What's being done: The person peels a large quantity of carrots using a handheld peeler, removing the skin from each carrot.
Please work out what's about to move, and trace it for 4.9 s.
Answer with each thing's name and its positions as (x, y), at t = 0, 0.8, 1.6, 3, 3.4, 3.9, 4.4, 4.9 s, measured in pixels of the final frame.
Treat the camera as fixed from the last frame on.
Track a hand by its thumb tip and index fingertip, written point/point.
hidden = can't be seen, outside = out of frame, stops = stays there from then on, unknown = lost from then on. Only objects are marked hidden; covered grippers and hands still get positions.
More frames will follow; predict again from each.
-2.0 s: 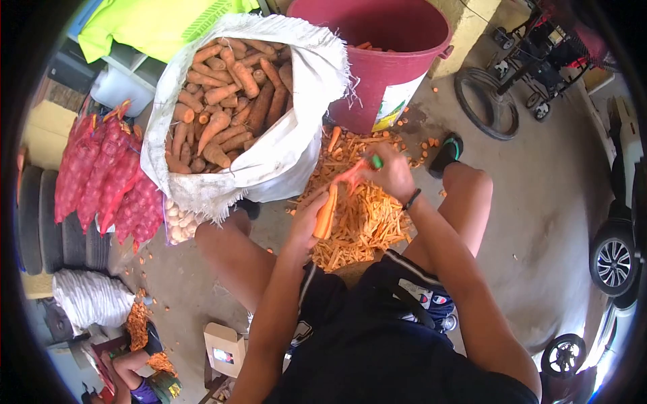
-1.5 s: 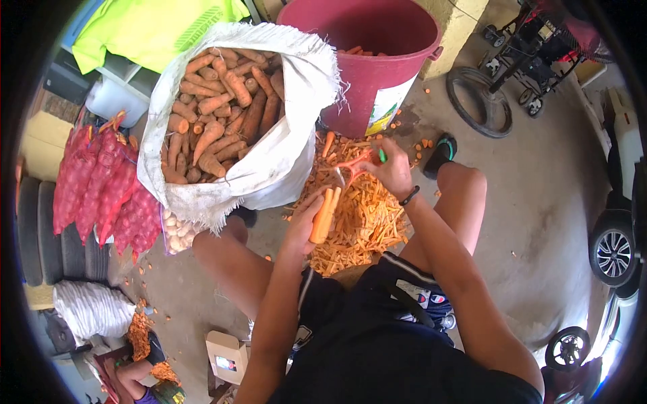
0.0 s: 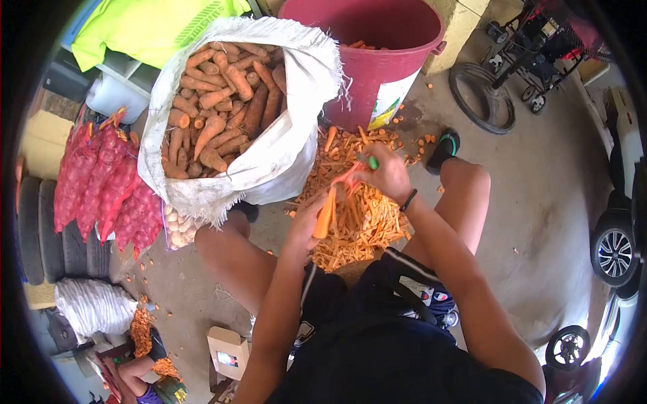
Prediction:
orange-red Y-shaped peeler: (350, 177) (344, 192) (342, 209) (347, 178) (383, 141) (411, 164) (392, 159) (392, 171)
small green-handled knife: (372, 163) (363, 176) (357, 188) (377, 169) (418, 144) (436, 150) (404, 147) (402, 155)
slim tapered carrot: (325, 214) (326, 216) (326, 212) (321, 185) (316, 179) (310, 177) (309, 180) (308, 185)
left hand: (322, 194)/(331, 190) (324, 196)/(334, 193) (322, 191)/(332, 192) (308, 180)/(319, 209) (279, 175)/(294, 186) (316, 189)/(310, 189) (322, 182)/(316, 170) (320, 190)/(312, 180)
right hand: (354, 176)/(364, 155) (346, 191)/(357, 168) (343, 201)/(349, 178) (359, 182)/(366, 166) (400, 144)/(405, 131) (425, 154)/(424, 148) (402, 151)/(401, 147) (402, 159)/(402, 158)

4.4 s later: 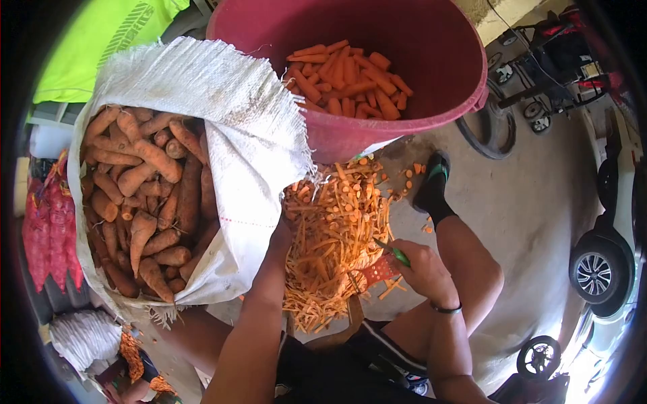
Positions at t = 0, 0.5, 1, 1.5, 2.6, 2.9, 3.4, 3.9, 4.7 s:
orange-red Y-shaped peeler: (378, 271) (375, 281) (319, 346) (306, 345) (335, 320) (333, 319) (317, 328) (333, 301) (334, 280)
small green-handled knife: (395, 252) (391, 260) (333, 325) (311, 329) (322, 299) (330, 297) (326, 305) (329, 276) (376, 266)
slim tapered carrot: (274, 256) (272, 294) (272, 353) (288, 332) hidden hidden hidden hidden hidden
long thick carrot: (209, 192) (209, 192) (209, 192) (209, 192) (207, 184) (139, 221) (285, 299) (295, 301) (295, 313)
left hand: (291, 228)/(284, 212) (288, 250)/(278, 235) (279, 348)/(266, 329) (302, 332)/(292, 320) (210, 196)/(196, 183) (88, 246)/(99, 196) (295, 323)/(291, 308) (299, 323)/(296, 307) (288, 316)/(297, 299)
right hand: (393, 260)/(391, 250) (390, 268)/(390, 261) (326, 338)/(330, 322) (311, 332)/(312, 324) (328, 312)/(333, 299) (327, 311)/(335, 294) (318, 316)/(324, 304) (327, 289)/(335, 278) (339, 282)/(356, 256)

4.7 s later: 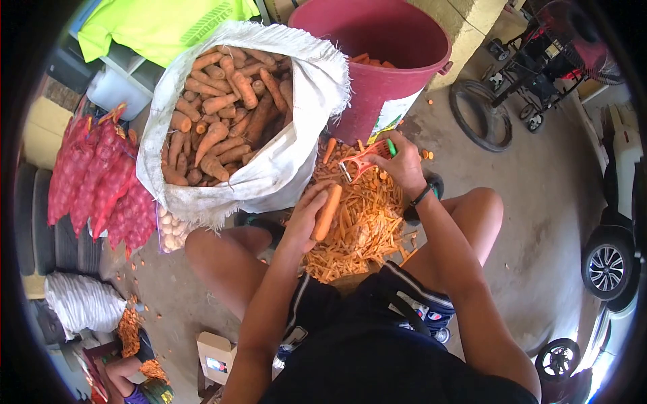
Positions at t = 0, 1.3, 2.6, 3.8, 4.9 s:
orange-red Y-shaped peeler: (362, 161) (333, 218) (334, 219) (350, 188) (354, 173)
small green-handled knife: (390, 146) (355, 194) (352, 197) (373, 174) (383, 161)
right hand: (365, 161)/(377, 140) (340, 210)/(344, 185) (338, 208)/(345, 182) (350, 189)/(363, 163) (358, 174)/(373, 152)

